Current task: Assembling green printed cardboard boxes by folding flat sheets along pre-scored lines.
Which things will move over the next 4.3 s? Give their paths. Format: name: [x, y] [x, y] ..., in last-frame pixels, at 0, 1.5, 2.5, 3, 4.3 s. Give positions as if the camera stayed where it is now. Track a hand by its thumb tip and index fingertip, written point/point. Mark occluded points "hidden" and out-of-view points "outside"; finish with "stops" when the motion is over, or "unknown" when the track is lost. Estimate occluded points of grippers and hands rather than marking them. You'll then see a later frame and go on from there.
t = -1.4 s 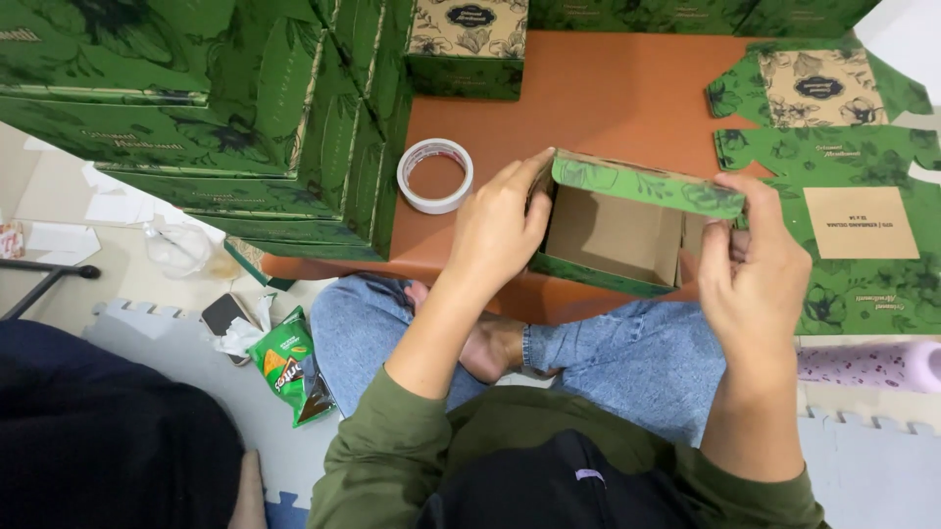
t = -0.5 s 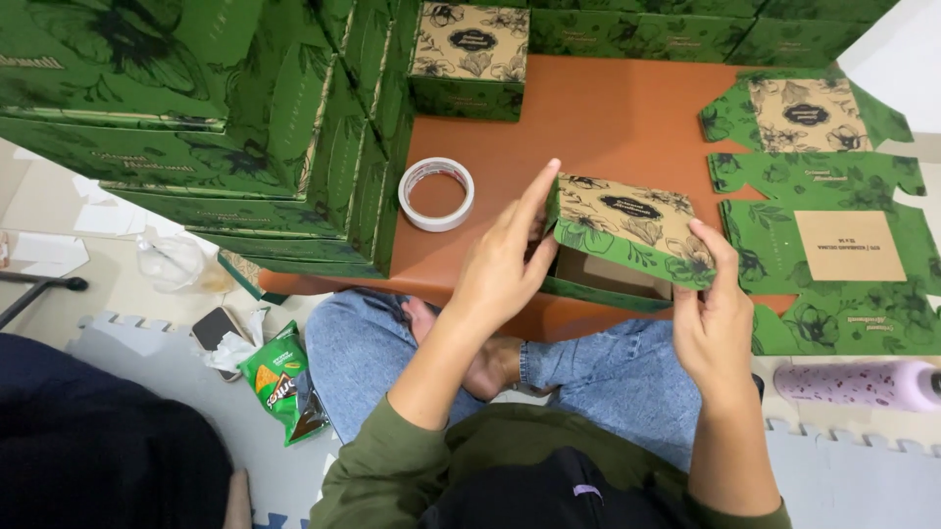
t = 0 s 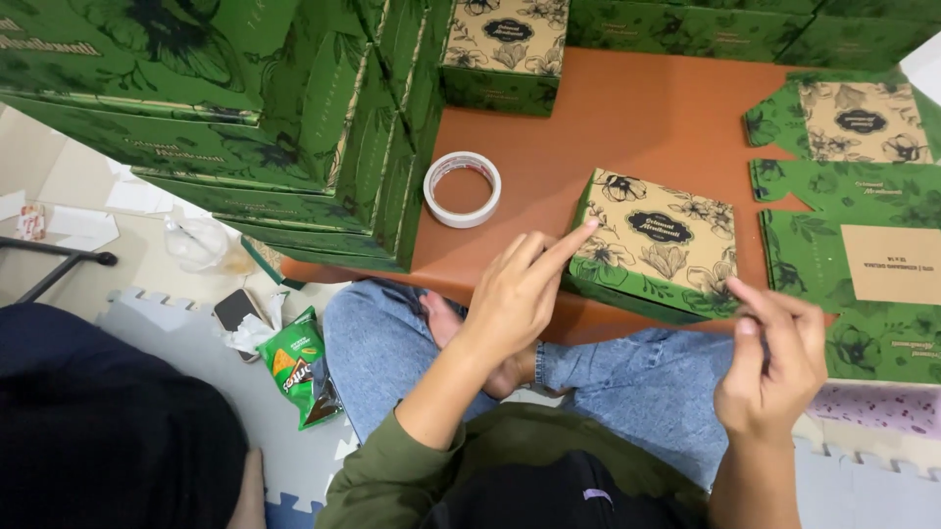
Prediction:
green floral cardboard box: [654, 244] [651, 235] [526, 25] [508, 20] [508, 20]
left hand: [556, 269]/[589, 224] [558, 282]/[576, 263] [542, 114]/[498, 39] [539, 121]/[503, 52] [594, 192]/[591, 128]
right hand: [746, 321]/[736, 283] [673, 321]/[716, 296] [555, 115]/[580, 48] [543, 120]/[559, 50] [690, 307]/[731, 246]

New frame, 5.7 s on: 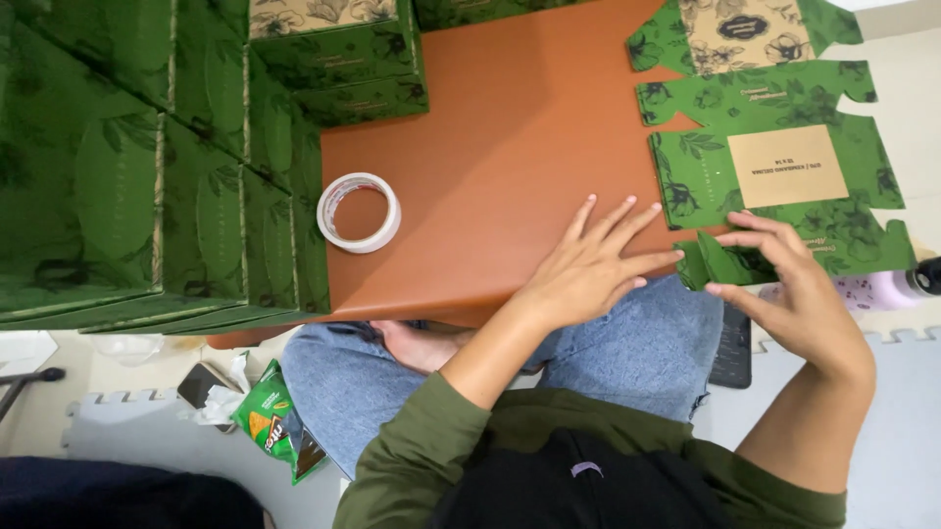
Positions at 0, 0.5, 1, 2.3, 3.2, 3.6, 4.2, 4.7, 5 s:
green die-cut cardboard box sheet: [772, 140] [742, 121] [712, 103] [565, 183] [556, 193] [535, 154] [536, 162] [514, 186] [516, 224]
left hand: [636, 286]/[670, 252] [637, 285]/[672, 260] [609, 320]/[609, 242] [492, 277]/[488, 244] [444, 268]/[445, 232] [504, 293]/[480, 245] [660, 291]/[684, 263] [685, 299]/[728, 265] [614, 367]/[641, 341]

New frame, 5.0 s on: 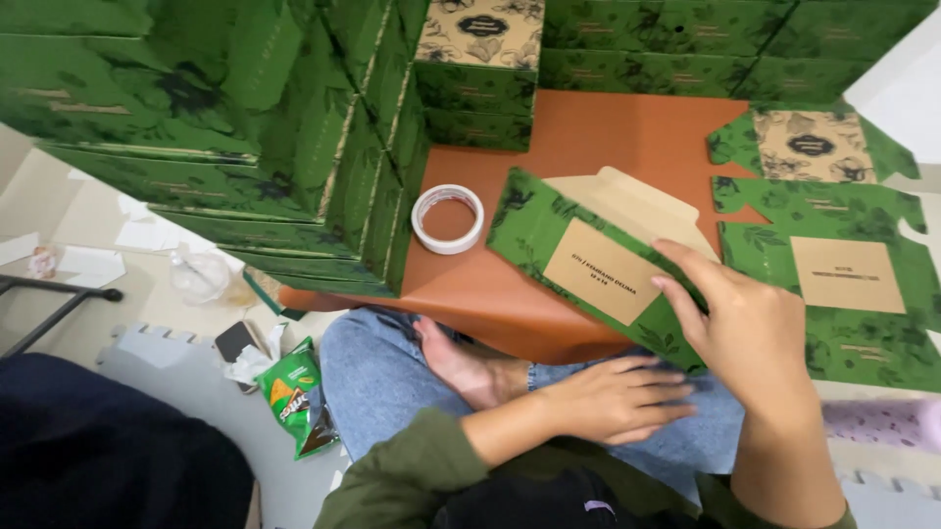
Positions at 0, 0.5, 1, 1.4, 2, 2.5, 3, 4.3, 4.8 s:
green die-cut cardboard box sheet: [606, 262] [594, 267] [597, 272] [597, 272] [600, 269] [644, 268] [586, 314] [653, 264] [656, 224]
left hand: [655, 421]/[688, 401] [568, 318]/[558, 274] [597, 287]/[601, 243] [597, 285]/[603, 242] [610, 289]/[634, 267] [571, 300]/[591, 284] [543, 384]/[565, 361] [644, 336]/[669, 305] [639, 320]/[640, 240]
right hand: [670, 275]/[671, 242] [623, 307]/[634, 267] [628, 310]/[691, 258] [628, 264]/[662, 222] [670, 311]/[690, 284] [753, 256]/[767, 218] [632, 357]/[632, 302] [793, 202]/[783, 203] [738, 217]/[744, 184]

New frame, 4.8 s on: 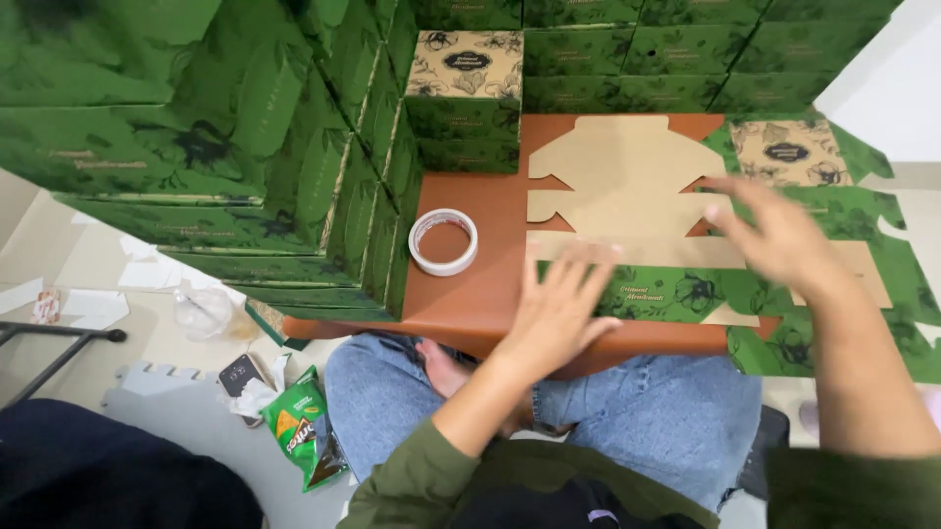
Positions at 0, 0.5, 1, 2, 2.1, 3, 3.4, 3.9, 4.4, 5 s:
left hand: [624, 324]/[617, 245] [571, 311]/[584, 296] [564, 332]/[581, 314] [539, 318]/[552, 299] [556, 319]/[564, 286] [599, 321]/[581, 299] [599, 274]/[594, 242] [596, 248]/[586, 218] [589, 250]/[583, 202] [598, 198]/[592, 187]
right hand: [713, 215]/[718, 182] [706, 319]/[686, 302] [719, 342]/[720, 324] [687, 330]/[667, 316] [682, 329]/[668, 311] [691, 278]/[669, 239] [678, 241]/[663, 208] [676, 233]/[658, 202] [658, 192]/[657, 182] [658, 180]/[652, 169]

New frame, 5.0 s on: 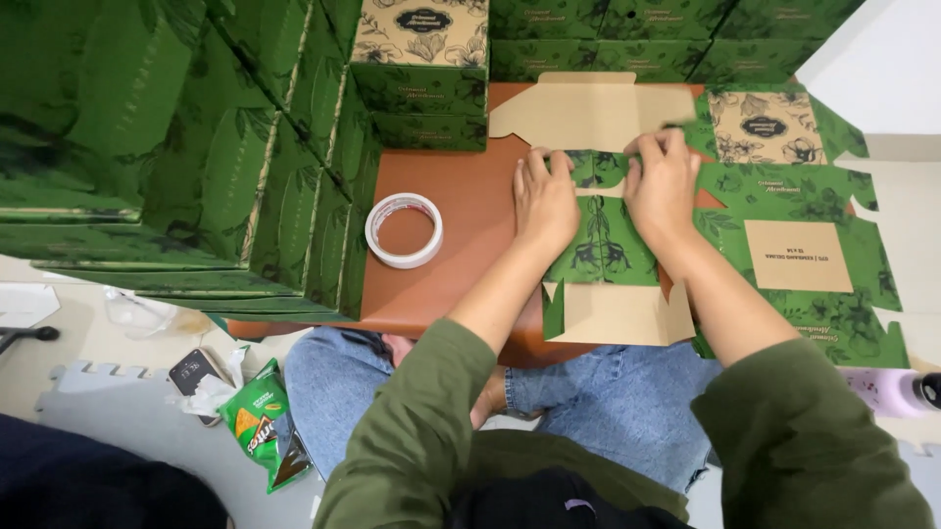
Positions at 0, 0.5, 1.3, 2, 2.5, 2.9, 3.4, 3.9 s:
green die-cut cardboard box sheet: [603, 203] [603, 206] [591, 221] [607, 223] [688, 244] [682, 241] [674, 242] [667, 239]
left hand: [574, 182]/[567, 171] [574, 186]/[537, 151] [559, 134]/[555, 100] [568, 130]/[574, 104] [548, 189]/[543, 168] [586, 302]/[600, 247] [703, 304]/[699, 308] [696, 311]/[697, 315]
right hand: [636, 163]/[631, 151] [637, 143]/[618, 113] [630, 140]/[618, 111] [682, 338]/[710, 319] [864, 248]/[866, 262] [871, 356]/[846, 291] [778, 355]/[780, 340] [772, 338]/[789, 330]

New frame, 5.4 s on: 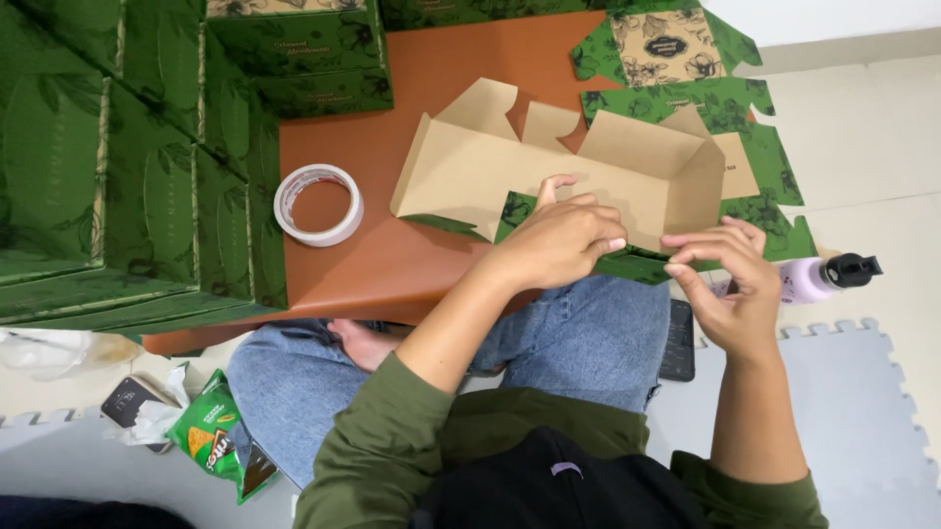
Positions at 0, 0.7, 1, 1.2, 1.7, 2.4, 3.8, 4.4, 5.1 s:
green die-cut cardboard box sheet: [570, 184] [548, 177] [567, 197] [525, 202] [441, 226] [446, 205] [433, 189] [437, 185] [484, 182]
left hand: [615, 242]/[609, 256] [597, 259]/[600, 262] [518, 286]/[524, 282] [441, 285]/[463, 243] [450, 379]/[442, 369] [457, 310]/[452, 316] [450, 295]/[441, 306] [406, 307]/[385, 290] [415, 279]/[449, 252]
right hand: [664, 269]/[675, 266] [713, 252]/[684, 234] [723, 277]/[704, 258] [616, 327]/[611, 313] [495, 326]/[482, 297] [479, 287]/[478, 294] [481, 255]/[473, 271] [534, 235]/[495, 242] [525, 298]/[520, 275]

